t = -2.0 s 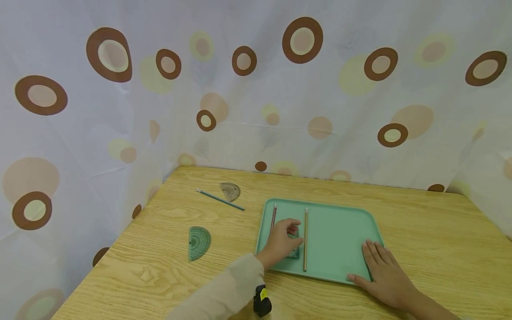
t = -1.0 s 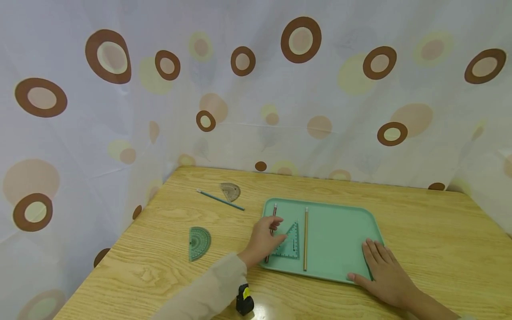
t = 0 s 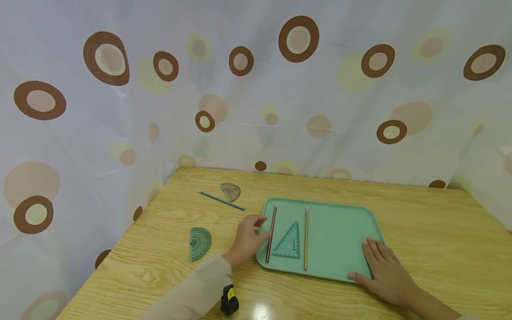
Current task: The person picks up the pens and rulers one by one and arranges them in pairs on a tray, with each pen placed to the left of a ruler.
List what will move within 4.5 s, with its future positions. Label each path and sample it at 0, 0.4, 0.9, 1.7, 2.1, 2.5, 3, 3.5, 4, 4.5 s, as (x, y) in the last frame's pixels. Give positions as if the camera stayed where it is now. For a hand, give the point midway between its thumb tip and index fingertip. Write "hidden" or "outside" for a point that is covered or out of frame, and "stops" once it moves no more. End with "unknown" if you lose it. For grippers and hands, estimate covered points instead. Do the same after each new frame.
left hand: (275, 223) (268, 223) (259, 224) (242, 226) (234, 226) (225, 225) (218, 229) (215, 230) stops

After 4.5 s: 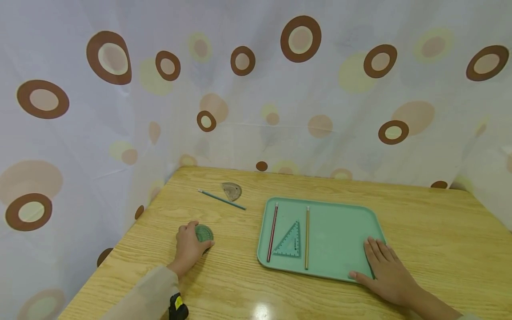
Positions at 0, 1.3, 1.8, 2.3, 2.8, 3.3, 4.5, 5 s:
teal plastic protractor: (204, 236) (205, 234) (206, 235) (207, 236) (209, 235) (212, 234) (224, 230) (229, 229)
left hand: (213, 228) (212, 230) (210, 230) (209, 231) (211, 229) (214, 227) (224, 224) (229, 223)

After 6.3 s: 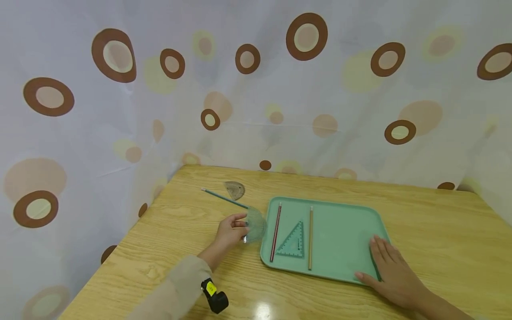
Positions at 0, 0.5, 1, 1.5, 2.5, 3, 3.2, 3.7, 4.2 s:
teal plastic protractor: (254, 226) (263, 226) (275, 226) (285, 228) (304, 232) (313, 234) (316, 236) (321, 237) (324, 240)
left hand: (254, 220) (262, 220) (272, 220) (283, 222) (302, 226) (310, 227) (313, 228) (319, 229) (321, 231)

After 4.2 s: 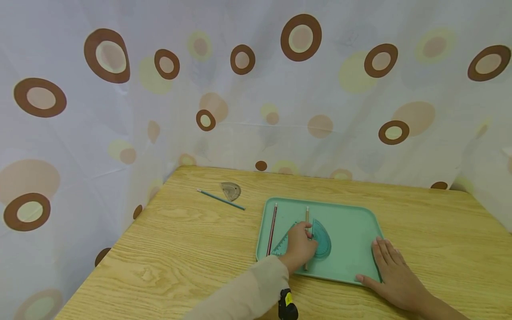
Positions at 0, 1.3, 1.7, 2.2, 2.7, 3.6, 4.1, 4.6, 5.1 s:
left hand: (317, 231) (318, 232) (316, 229) (310, 226) (301, 223) (285, 213) (278, 208) (268, 202) (252, 197)

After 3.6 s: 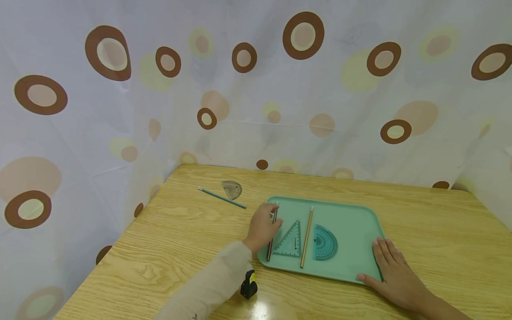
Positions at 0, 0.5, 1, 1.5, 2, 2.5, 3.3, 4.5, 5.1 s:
left hand: (286, 212) (279, 207) (269, 201) (253, 196) (241, 193) (236, 191) (235, 194) (232, 198) (231, 200)

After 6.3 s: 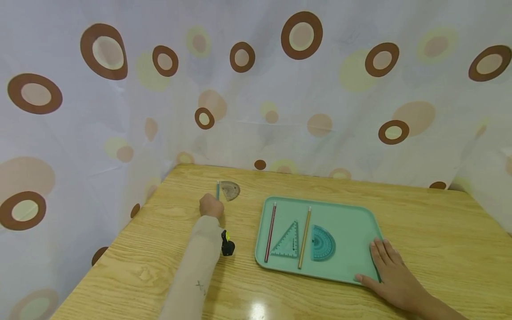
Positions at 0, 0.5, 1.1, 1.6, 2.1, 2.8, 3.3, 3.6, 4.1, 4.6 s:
teal pencil: (218, 199) (219, 201) (222, 204) (229, 199) (231, 197) (236, 196) (239, 197) (242, 197) (248, 200) (258, 204)
left hand: (226, 204) (225, 208) (230, 208) (235, 203) (237, 202) (242, 202) (245, 200) (249, 200) (255, 202) (263, 206)

